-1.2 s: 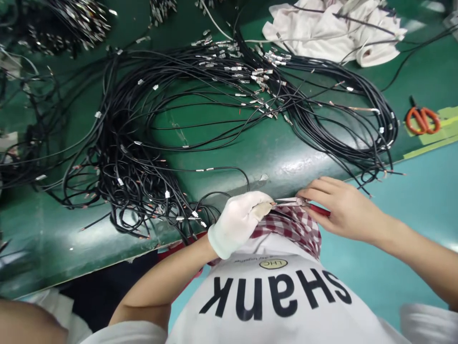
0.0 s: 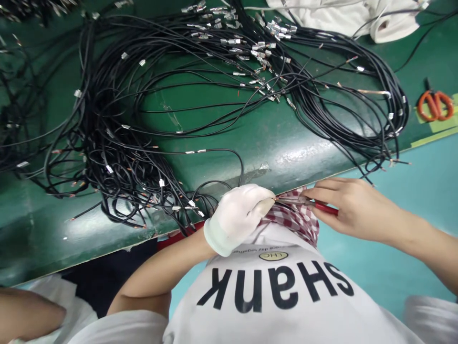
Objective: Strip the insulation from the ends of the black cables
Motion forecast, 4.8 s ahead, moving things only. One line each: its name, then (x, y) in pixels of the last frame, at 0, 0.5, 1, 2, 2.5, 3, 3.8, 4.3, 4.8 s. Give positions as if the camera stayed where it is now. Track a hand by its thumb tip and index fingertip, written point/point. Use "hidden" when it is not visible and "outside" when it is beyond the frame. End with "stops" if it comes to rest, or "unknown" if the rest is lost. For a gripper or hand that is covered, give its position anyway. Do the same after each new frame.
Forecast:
red-handled pliers: (312, 203) (314, 206) (311, 209) hidden hidden (355, 225) (338, 189) (361, 115) (409, 102)
single black cable: (241, 162) (242, 161) (242, 160) (237, 177) (230, 181) (225, 181) (260, 169) (245, 154) (243, 155)
left hand: (269, 199)/(273, 202) (272, 202)/(275, 204) (272, 201)/(277, 202) (266, 234)/(262, 242) (258, 231)/(251, 244) (209, 180)/(212, 179) (254, 177)/(264, 157) (277, 153)/(274, 164) (284, 145)/(280, 158)
right hand: (312, 207)/(301, 201) (310, 215)/(306, 216) (310, 223)/(302, 224) unknown

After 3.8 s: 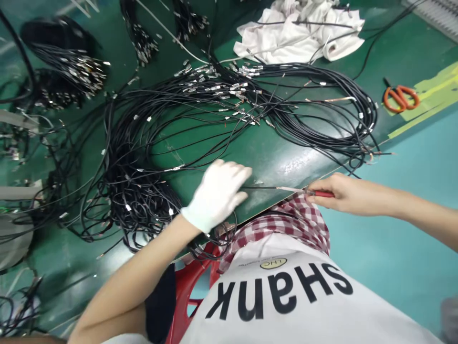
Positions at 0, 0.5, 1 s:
red-handled pliers: (312, 192) (324, 124) (336, 118)
single black cable: (247, 186) (229, 177) (227, 178)
left hand: (243, 194)/(249, 176) (255, 172)/(256, 180) (260, 164)/(261, 174)
right hand: (308, 202)/(323, 207) (323, 130)/(321, 120) (273, 157)/(271, 158)

